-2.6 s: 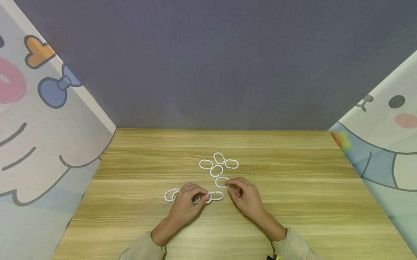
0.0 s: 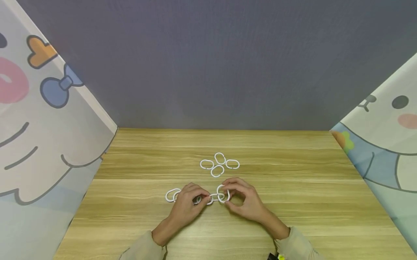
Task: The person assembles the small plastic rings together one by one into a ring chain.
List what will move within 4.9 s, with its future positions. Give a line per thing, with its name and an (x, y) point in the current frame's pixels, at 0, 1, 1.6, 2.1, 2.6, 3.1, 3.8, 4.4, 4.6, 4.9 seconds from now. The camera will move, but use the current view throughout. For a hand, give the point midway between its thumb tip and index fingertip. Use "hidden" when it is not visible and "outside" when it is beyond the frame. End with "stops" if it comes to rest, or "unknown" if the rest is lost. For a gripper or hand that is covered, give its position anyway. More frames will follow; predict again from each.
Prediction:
left hand: (210, 202) (210, 201) (209, 199) (206, 198) (202, 193) (206, 193) (212, 203) stops
right hand: (224, 201) (229, 192) (230, 189) (231, 188) (230, 190) (228, 193) (226, 199) (226, 195) (228, 188) (234, 175)

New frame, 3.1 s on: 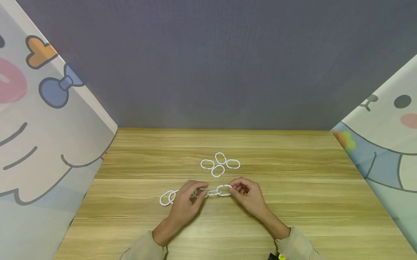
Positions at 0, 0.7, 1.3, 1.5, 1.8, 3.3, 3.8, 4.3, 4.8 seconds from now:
white oval plastic ring: (224, 191) (221, 197) stops
white oval plastic ring: (233, 164) (233, 164) (233, 164) (233, 164) (233, 164) (237, 170) (240, 177) (234, 188) (225, 191)
left hand: (206, 193) (213, 203) stops
right hand: (229, 193) (226, 199) (226, 195) (229, 188) (235, 175) (234, 171) (237, 176) (232, 185) (222, 189)

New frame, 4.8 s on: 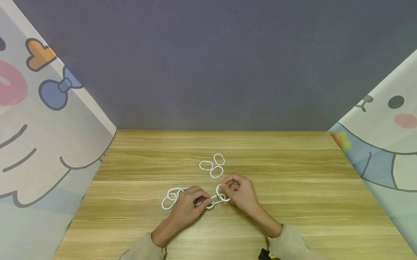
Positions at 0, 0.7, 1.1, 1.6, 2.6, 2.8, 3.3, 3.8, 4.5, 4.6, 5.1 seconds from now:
white oval plastic ring: (216, 172) (216, 172) (216, 172) (216, 172) (216, 172) (216, 172) (216, 172) (216, 172) (228, 176) (230, 177) (234, 179)
right hand: (221, 190) (221, 192) (224, 186) (228, 190) (224, 197) (224, 198) (225, 190) (224, 180) (229, 185) (230, 186) (231, 180)

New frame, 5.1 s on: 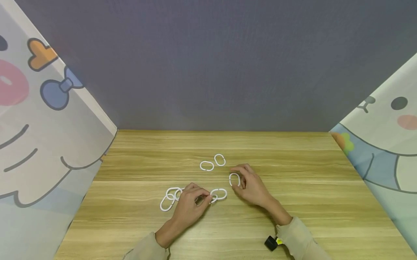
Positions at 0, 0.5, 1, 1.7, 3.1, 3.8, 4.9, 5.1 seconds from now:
white oval plastic ring: (235, 180) (234, 180) (235, 181) (234, 180) (225, 192) (228, 192) (226, 194) (224, 195)
left hand: (211, 202) (211, 202) (211, 202) (211, 202) (212, 203) (212, 203) (199, 192) (202, 192)
right hand: (231, 181) (232, 181) (232, 185) (233, 183) (224, 189) (226, 189) (231, 197) (231, 200)

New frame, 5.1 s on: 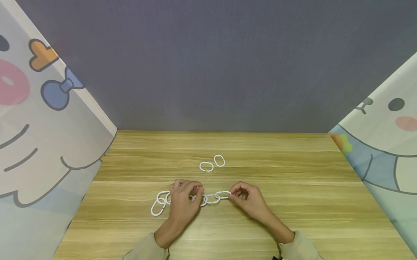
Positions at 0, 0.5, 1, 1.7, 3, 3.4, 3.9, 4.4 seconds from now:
white oval plastic ring: (220, 160) (220, 160) (220, 160) (220, 160) (229, 164) (235, 169) (235, 170) (237, 172)
white oval plastic ring: (207, 167) (207, 167) (207, 167) (207, 167) (217, 168) (223, 174) stops
left hand: (201, 192) (214, 203) (214, 205) unknown
right hand: (230, 200) (229, 202) (228, 202) (227, 174) (222, 176) (228, 182) (231, 172) (233, 173)

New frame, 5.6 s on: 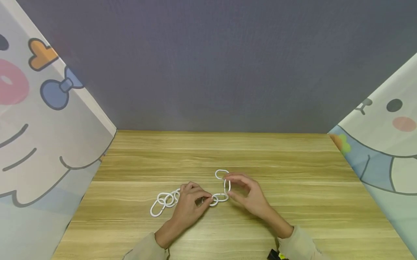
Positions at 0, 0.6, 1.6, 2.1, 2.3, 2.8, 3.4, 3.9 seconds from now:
white oval plastic ring: (221, 197) (220, 197) (220, 197) (219, 197) (217, 197) (214, 199) (211, 203) (211, 203)
white oval plastic ring: (227, 186) (223, 192) (232, 193) (232, 195) (231, 195) (227, 196) (225, 199) (224, 201)
left hand: (212, 204) (213, 203) (212, 203) (211, 203) (209, 203) (201, 197) (216, 202) (217, 209)
right hand: (227, 190) (222, 195) (229, 200) (234, 193) (234, 193) (232, 199) (231, 202) (229, 204)

